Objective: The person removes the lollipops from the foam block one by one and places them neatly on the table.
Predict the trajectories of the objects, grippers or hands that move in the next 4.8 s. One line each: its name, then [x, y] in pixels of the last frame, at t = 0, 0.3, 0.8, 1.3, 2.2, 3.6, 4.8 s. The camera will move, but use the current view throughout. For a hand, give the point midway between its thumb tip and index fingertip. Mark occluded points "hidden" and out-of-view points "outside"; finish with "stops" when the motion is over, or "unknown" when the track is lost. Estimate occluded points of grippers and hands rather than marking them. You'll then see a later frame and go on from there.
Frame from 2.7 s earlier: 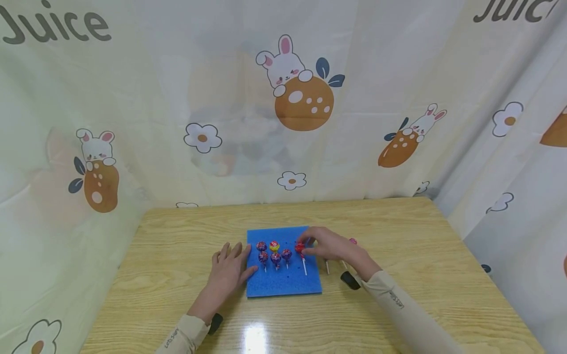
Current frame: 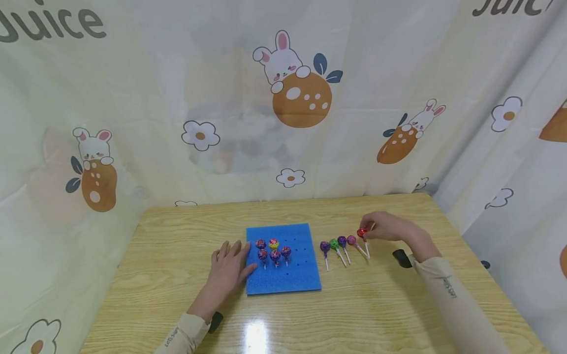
right hand: [368, 233] [374, 233] [370, 237] [368, 238] [367, 235] [352, 232] [318, 238]

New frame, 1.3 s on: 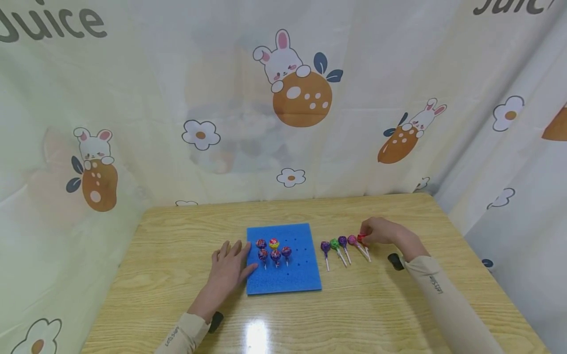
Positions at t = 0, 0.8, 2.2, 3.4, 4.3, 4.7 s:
right hand: [369, 238] [368, 234] [352, 231] [318, 238] [296, 249] [294, 249]

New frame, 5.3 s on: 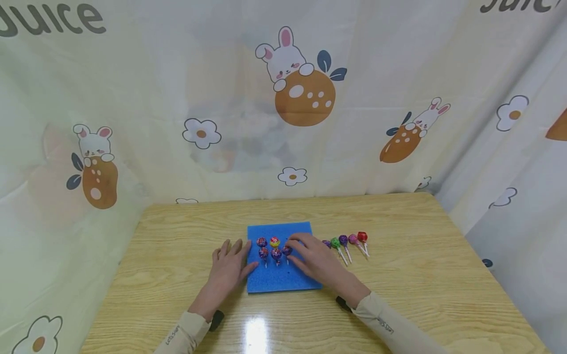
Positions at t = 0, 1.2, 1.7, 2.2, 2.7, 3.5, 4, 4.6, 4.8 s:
purple lollipop: [287, 252] [297, 252] [302, 252] [320, 252] [338, 249] [360, 238] [372, 233] [373, 240] [372, 241]
right hand: [295, 249] [305, 248] [311, 247] [327, 247] [345, 242] [367, 233] [377, 229] [378, 237] [377, 238]

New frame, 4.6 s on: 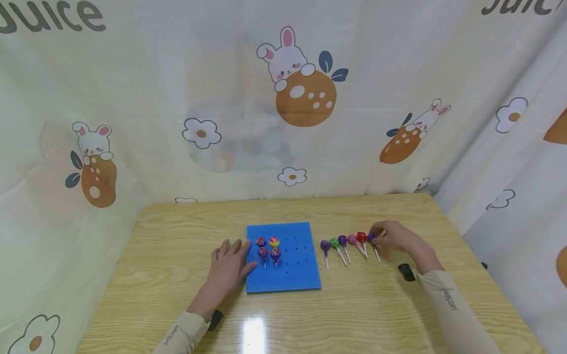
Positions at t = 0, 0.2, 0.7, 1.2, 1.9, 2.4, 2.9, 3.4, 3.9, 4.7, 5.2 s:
right hand: [377, 237] [376, 238] [377, 233] [375, 233] [371, 231] [364, 230] [353, 231] [339, 237] [325, 240] [299, 243] [287, 241]

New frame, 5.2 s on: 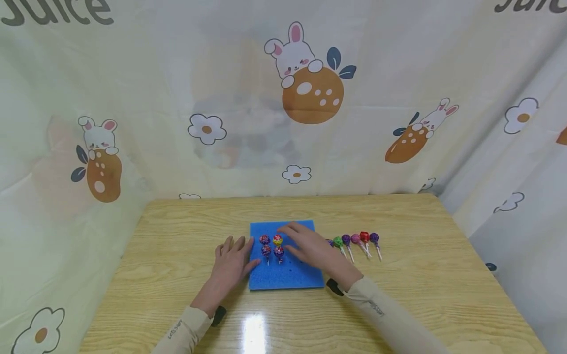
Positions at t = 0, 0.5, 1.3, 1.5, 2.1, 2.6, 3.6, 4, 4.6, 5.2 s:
yellow lollipop: [278, 241] [278, 242] [286, 237] [293, 243] [299, 246] [312, 246] [345, 246] [357, 245] [379, 239] [386, 242]
right hand: [290, 238] [287, 240] [294, 234] [300, 240] [308, 243] [319, 242] [351, 242] [363, 240] [382, 235] [391, 240]

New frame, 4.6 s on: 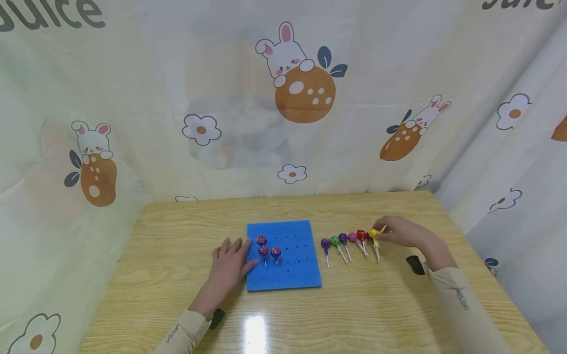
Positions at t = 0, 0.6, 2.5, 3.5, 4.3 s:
right hand: [379, 233] [388, 238] [380, 229] [346, 234] [312, 248]

